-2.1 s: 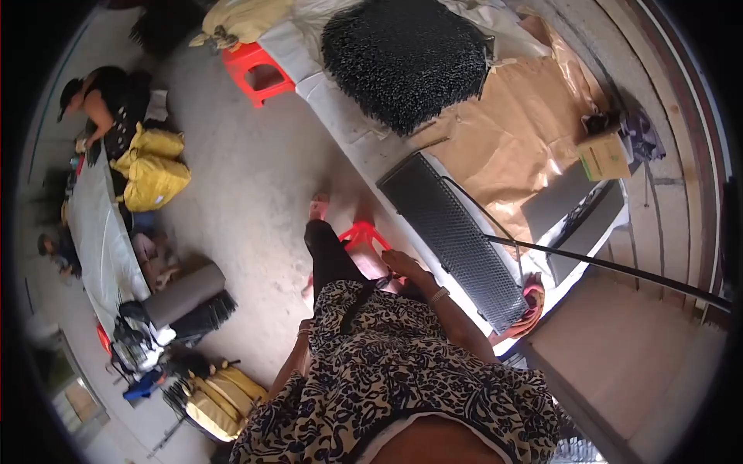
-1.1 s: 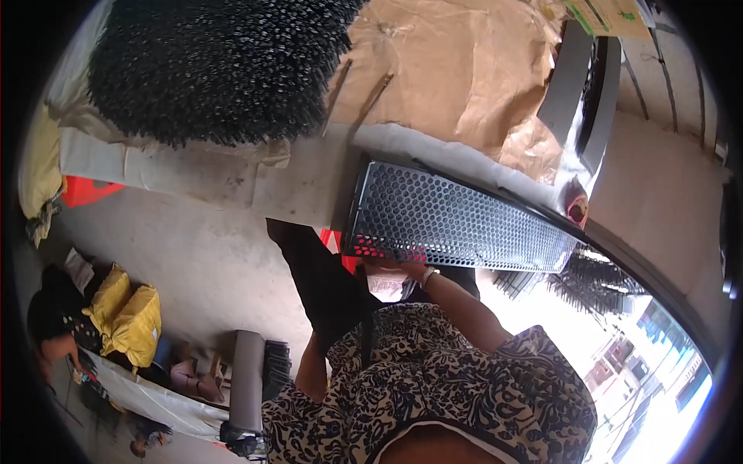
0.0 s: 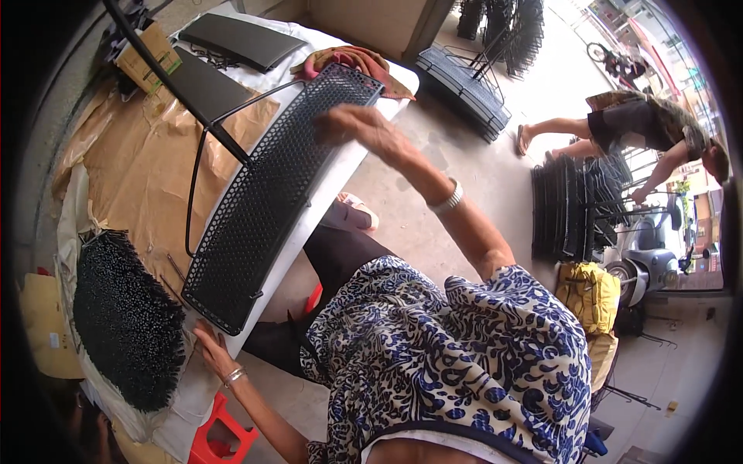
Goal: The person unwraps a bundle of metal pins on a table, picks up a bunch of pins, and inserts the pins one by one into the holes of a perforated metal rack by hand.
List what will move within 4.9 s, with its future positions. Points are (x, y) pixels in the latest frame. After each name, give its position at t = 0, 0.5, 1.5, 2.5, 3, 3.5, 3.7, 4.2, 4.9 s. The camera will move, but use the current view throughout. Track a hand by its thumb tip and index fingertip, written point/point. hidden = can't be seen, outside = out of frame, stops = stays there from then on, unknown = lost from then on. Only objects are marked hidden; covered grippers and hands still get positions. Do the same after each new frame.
black perforated metal rack: (269, 195) (288, 184) (273, 195) (254, 235) (243, 273) stops
large bundle of metal pins: (128, 319) (128, 319) (128, 319) (128, 319) (128, 319) (128, 319) (128, 319) (128, 319) (142, 326)
small bunch of metal pins: (172, 278) (172, 278) (172, 278) (172, 278) (172, 278) (195, 290) (184, 289) (187, 366) hidden
left hand: (191, 330)/(198, 320) (183, 299)/(194, 300) (199, 308)/(214, 308) (212, 311)/(220, 301) (220, 322)/(220, 308) (216, 334)/(217, 323) (198, 335)/(182, 337) (193, 352)/(208, 330) (170, 336)/(189, 320)
right hand: (334, 112)/(319, 124) (331, 73)/(340, 76) (329, 83)/(340, 55) (317, 99)/(316, 84) (189, 264)/(179, 274) (196, 259)/(192, 267) (183, 258)/(182, 258) (181, 351)/(178, 333) (169, 319)/(186, 308)

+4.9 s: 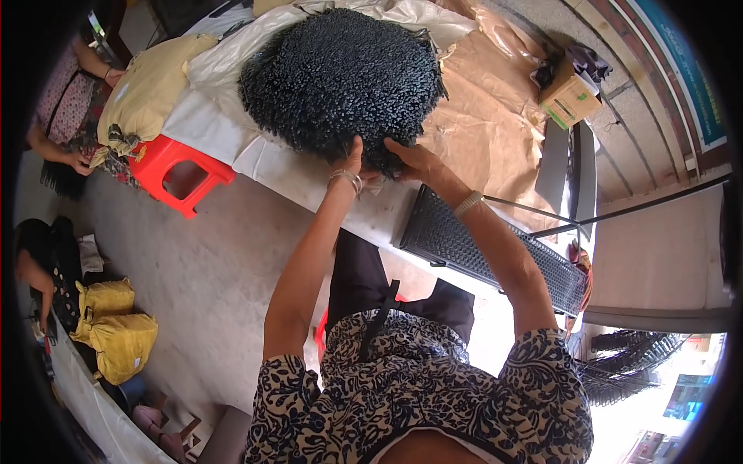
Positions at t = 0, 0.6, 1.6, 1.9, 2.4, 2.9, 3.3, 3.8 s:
small bunch of metal pins: hidden hidden hidden hidden hidden (276, 171) (288, 135) (310, 122)
left hand: (356, 131)/(363, 152) (369, 117)/(377, 138) (381, 110)/(397, 118) (385, 124)/(397, 130) (357, 178)/(372, 198) (264, 147)/(278, 147) (294, 123)/(307, 130) (315, 112)/(325, 125)
right hand: (385, 136)/(386, 153) (379, 138)/(408, 139) (409, 119)/(424, 117) (417, 117)/(438, 131) (370, 139)/(390, 120) (299, 172)/(276, 156) (330, 146)/(311, 134) (344, 136)/(323, 125)

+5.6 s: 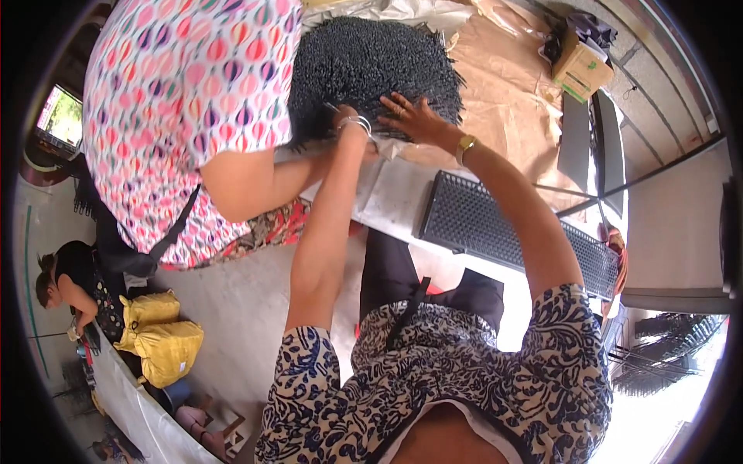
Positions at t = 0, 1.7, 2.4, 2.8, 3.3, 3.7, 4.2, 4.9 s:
large bundle of metal pins: (371, 79) (342, 50) (377, 35) (377, 35) (377, 35) (390, 75) (378, 74) (377, 67)
small bunch of metal pins: (333, 109) hidden (398, 83) (405, 139) (375, 151) (360, 150) (356, 144) (351, 138)
yellow paper wrapper: hidden (344, 101) (409, 44) (434, 60) (364, 81) (306, 105) (242, 142) (242, 142)
left hand: (322, 107)/(334, 117) (340, 84)/(313, 74) (406, 77)/(409, 69) (407, 140)/(399, 143) (382, 155)/(382, 161) (372, 152)/(379, 158) (337, 127)/(344, 129) (341, 107)/(355, 114)
right hand: (391, 132)/(365, 118) (403, 80)/(422, 100) (418, 63)/(413, 74) (410, 84)/(410, 95) (419, 120)/(417, 124) (402, 127)/(422, 111) (394, 142)/(415, 106) (391, 106)/(388, 110)

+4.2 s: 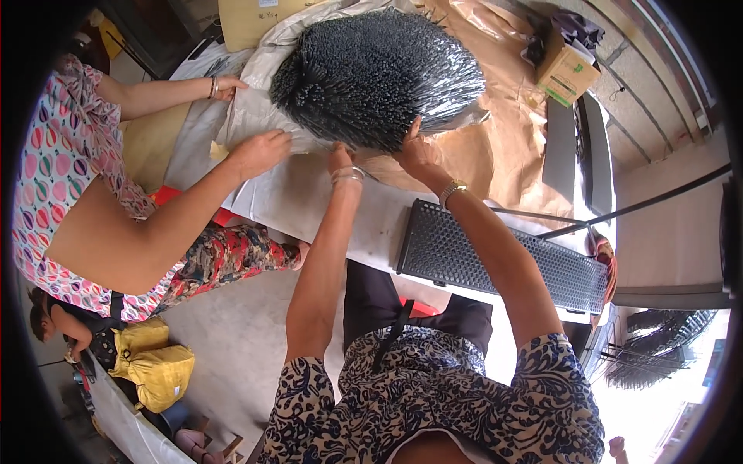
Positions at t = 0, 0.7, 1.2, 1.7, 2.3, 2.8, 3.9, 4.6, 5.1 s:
large bundle of metal pins: (377, 79) (378, 70) (383, 67) (390, 60) (372, 73) (397, 79) (378, 83) (372, 79) (363, 85)
small bunch of metal pins: (354, 157) (352, 148) (368, 123) (370, 124) hidden hidden hidden (360, 154) (354, 145)
left hand: (334, 137)/(342, 140) (340, 114)/(357, 122) (351, 86)/(369, 92) (353, 91)/(370, 94) (353, 108)/(362, 105) (301, 124)/(311, 130) (323, 150)/(334, 148) (360, 166)/(360, 156) (352, 153)/(353, 141)
right hand: (396, 156)/(422, 115) (392, 116)/(390, 120) (403, 63)/(384, 73) (421, 75)/(406, 87) (418, 92)/(430, 98) (374, 149)/(363, 114) (374, 146)/(381, 119) (363, 142)/(375, 122) (360, 139)/(374, 123)

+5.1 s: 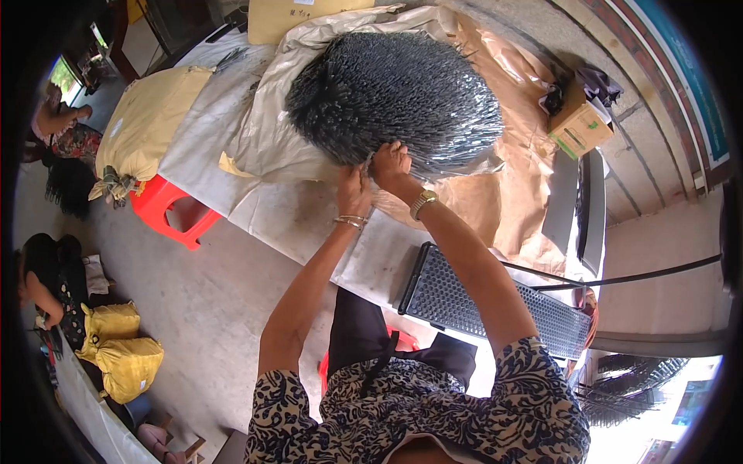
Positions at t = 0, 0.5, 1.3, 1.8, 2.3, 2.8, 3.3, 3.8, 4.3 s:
small bunch of metal pins: (367, 166) (384, 171) (406, 186) (407, 167) (409, 156) (384, 153) (376, 165) (377, 170) (371, 189)
left hand: (364, 174)/(366, 162) (382, 185)/(380, 153) (417, 191)/(411, 157) (411, 170)/(402, 157) (403, 183)/(399, 179) (392, 180)/(389, 183) (389, 184)/(384, 178) (391, 186)/(381, 183) (391, 193)/(378, 181)
right hand: (371, 164)/(387, 150) (388, 167)/(395, 155) (413, 199)/(423, 194) (388, 166)/(426, 145) (404, 121)/(447, 127) (398, 110)/(409, 112) (370, 103)/(381, 120) (364, 122)/(369, 138) (357, 166)/(351, 164)

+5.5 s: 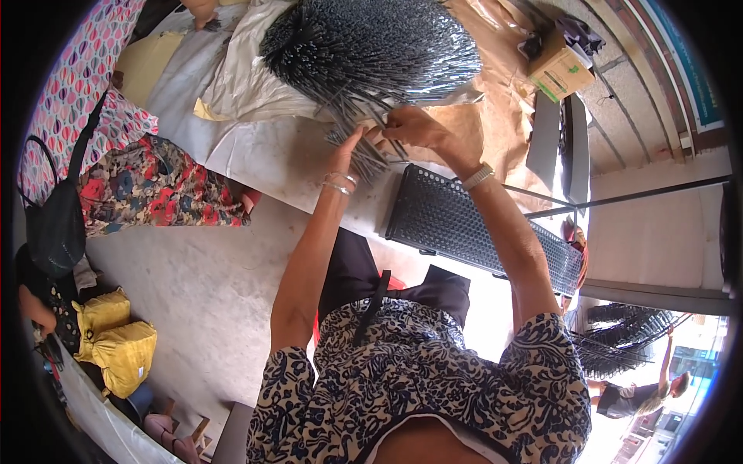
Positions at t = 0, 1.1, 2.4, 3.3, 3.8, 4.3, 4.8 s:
small bunch of metal pins: (361, 144) (328, 157) (319, 141) (348, 142) stops
left hand: (361, 124)/(370, 126) (329, 136)/(336, 139) (330, 127)/(330, 133) (358, 134)/(361, 131) (370, 142)/(365, 136) (367, 144)/(360, 133) (366, 150)/(360, 136)
right hand: (387, 133)/(395, 131) (363, 115)/(372, 123) (376, 147)/(373, 146) (374, 117)/(379, 110) (356, 119)/(362, 117) (350, 109)/(341, 117) (366, 114)/(361, 108)

